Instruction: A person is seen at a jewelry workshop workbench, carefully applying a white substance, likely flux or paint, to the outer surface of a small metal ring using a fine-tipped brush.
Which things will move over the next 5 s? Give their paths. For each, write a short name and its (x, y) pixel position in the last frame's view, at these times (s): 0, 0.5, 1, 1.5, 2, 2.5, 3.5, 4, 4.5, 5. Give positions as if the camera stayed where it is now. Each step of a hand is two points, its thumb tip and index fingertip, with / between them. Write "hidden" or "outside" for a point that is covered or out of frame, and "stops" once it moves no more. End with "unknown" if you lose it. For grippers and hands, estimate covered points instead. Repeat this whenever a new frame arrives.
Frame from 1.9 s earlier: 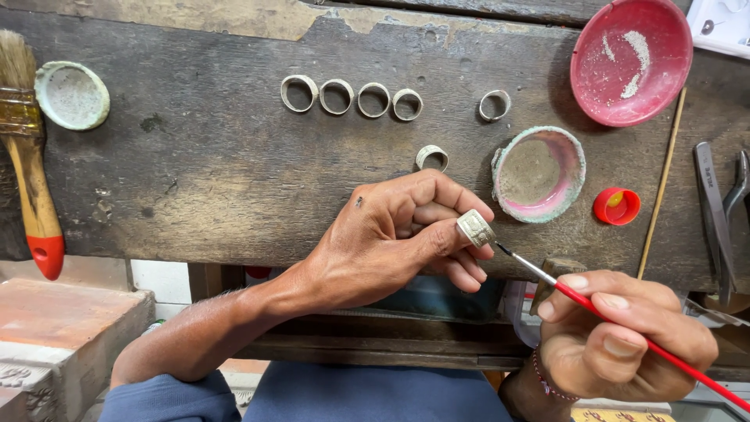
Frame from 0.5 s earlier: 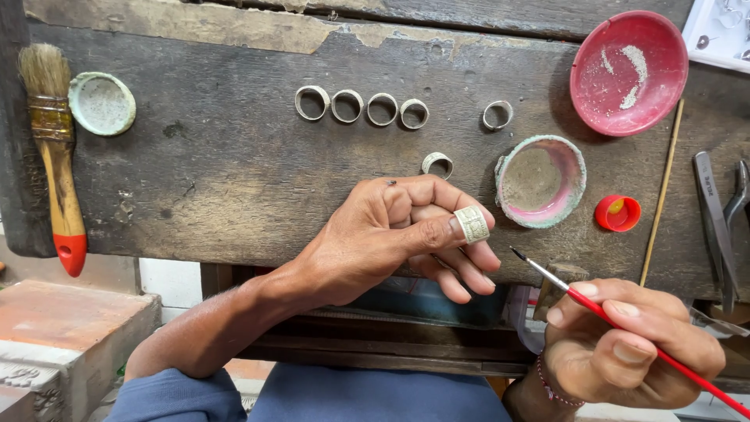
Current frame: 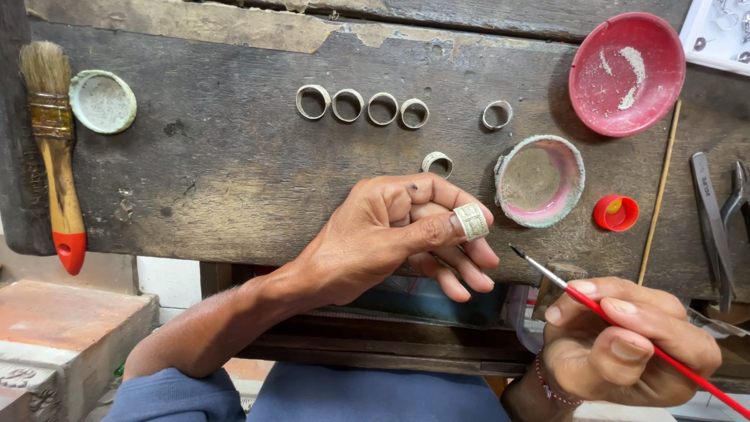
thin red fine-tipped brush: (628, 331) (627, 330) (621, 330) (622, 330) (622, 330) (615, 327) stops
right hand: (644, 334)/(625, 314) (621, 322)/(617, 306) (610, 321)/(608, 303) (615, 331)/(611, 308) (615, 330)/(611, 306) (611, 329)/(605, 305) (615, 325)/(609, 307) (620, 328)/(614, 308) (618, 328)/(612, 307) (613, 326)/(606, 304)

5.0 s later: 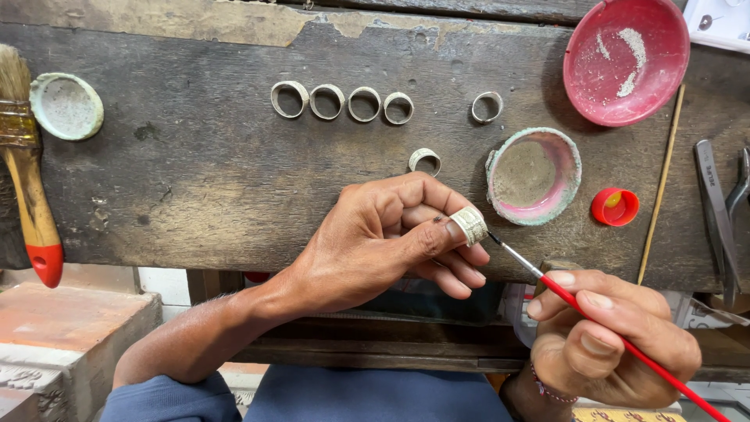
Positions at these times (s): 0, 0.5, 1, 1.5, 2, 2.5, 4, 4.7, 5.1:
left hand: (465, 227)/(473, 228) (463, 229)/(475, 227) (462, 230)/(473, 227) (456, 227)/(472, 221) (455, 228)/(474, 221) (456, 228)/(475, 224) (442, 231)/(468, 221) (442, 233)/(465, 222) (446, 236)/(463, 221)

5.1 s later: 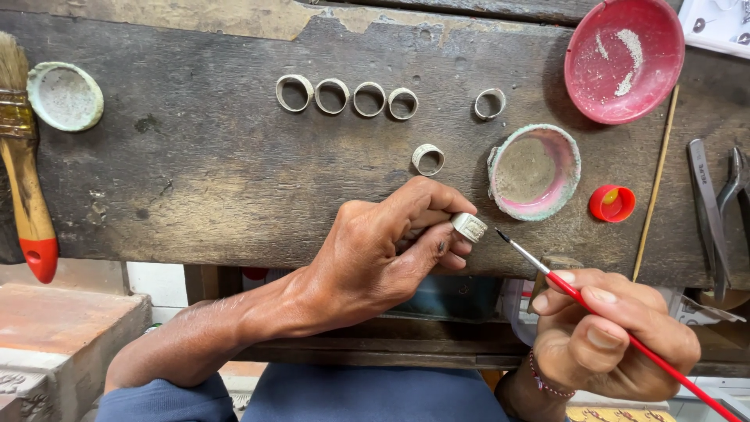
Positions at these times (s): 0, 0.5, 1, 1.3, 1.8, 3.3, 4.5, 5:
thin red fine-tipped brush: (618, 327) (616, 328) (612, 329) (610, 328) (615, 322) (624, 270) (618, 317) (616, 316)
small flat brownish metal plate: (548, 273) (551, 271) (550, 268) (550, 267) (549, 268) (540, 280) (540, 289) (538, 288)
left hand: (450, 230)/(467, 215) (448, 232)/(463, 221) (456, 237)/(462, 228) (456, 238)/(462, 227) (456, 239)/(463, 227) (452, 238)/(463, 227) (457, 237)/(461, 235) (459, 238)/(463, 235)
right hand: (613, 321)/(606, 303) (611, 320)/(604, 304) (601, 318)/(596, 300) (596, 318)/(591, 303) (608, 315)/(603, 302) (604, 245)/(597, 236) (601, 300)/(593, 286) (594, 299)/(591, 288)

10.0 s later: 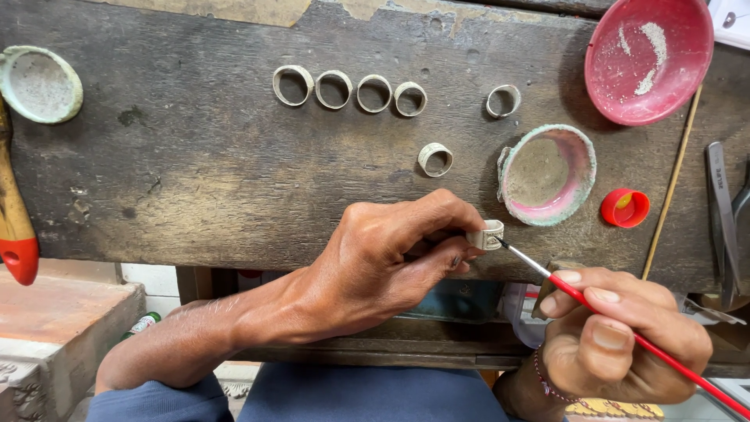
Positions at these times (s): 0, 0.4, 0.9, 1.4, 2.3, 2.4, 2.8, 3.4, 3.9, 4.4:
wide patterned silver ring: (487, 234) (487, 235) (487, 235) (486, 236) (487, 253) (486, 258) (480, 266) (476, 257) (423, 209) (397, 165)
thin red fine-tipped brush: (622, 329) (621, 329) (620, 330) (619, 329) (637, 305) (637, 307) (631, 306) (633, 276) (628, 287) (624, 292)
small flat brownish metal plate: (547, 285) (546, 285) (546, 284) (546, 285) (553, 298) (552, 299) (553, 294) (548, 294) (551, 294) (553, 300)
left hand: (466, 243)/(474, 237) (466, 242)/(473, 241) (463, 243)/(472, 239) (464, 243)/(474, 237) (480, 275)/(471, 260) (480, 284)/(471, 269) (472, 296)/(467, 278) (462, 289)/(466, 267) (414, 241)/(408, 230) (395, 191)/(393, 189)
right hand: (616, 315)/(609, 304) (611, 315)/(608, 303) (612, 318)/(611, 306) (618, 315)/(612, 309) (621, 288)/(622, 270) (618, 289)/(619, 270) (613, 285)/(617, 266) (621, 283)/(608, 255) (612, 292)/(601, 267) (612, 285)/(608, 279)

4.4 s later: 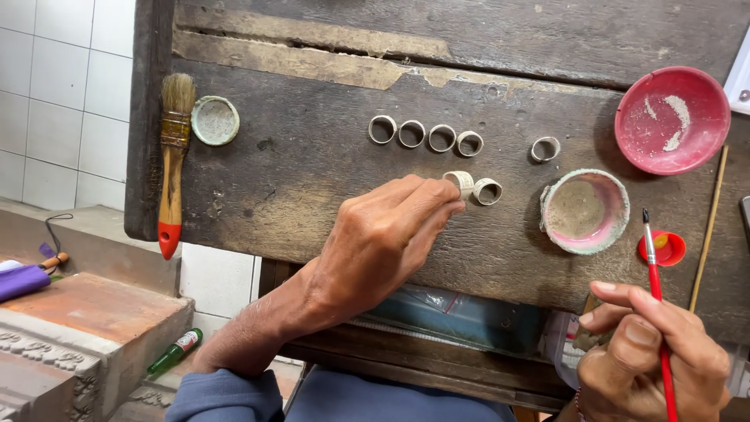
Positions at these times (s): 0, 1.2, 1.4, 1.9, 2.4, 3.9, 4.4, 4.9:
wide patterned silver ring: (459, 184) (456, 181) (449, 183) (439, 182) (440, 181) (553, 276) (562, 270) (567, 275)
thin red fine-tipped brush: (659, 314) (646, 303) (645, 296) (657, 265) (663, 277) (628, 319) (633, 313) (637, 319)
small flat brownish metal plate: (591, 319) (587, 331) (582, 332) (587, 318) (587, 318) hidden hidden hidden
left hand: (456, 204)/(455, 202) (447, 190)/(443, 198) (428, 184)/(438, 200) (414, 180)/(431, 212) (425, 180)/(432, 196) (538, 297)/(542, 283) (537, 302)/(553, 277) (531, 297)/(564, 283)
right hand: (646, 308)/(643, 302) (626, 316)/(636, 299) (616, 325)/(626, 293) (640, 319)/(644, 290) (639, 316)/(616, 293) (559, 304)/(590, 307) (562, 293)/(599, 300) (573, 301)/(595, 303)

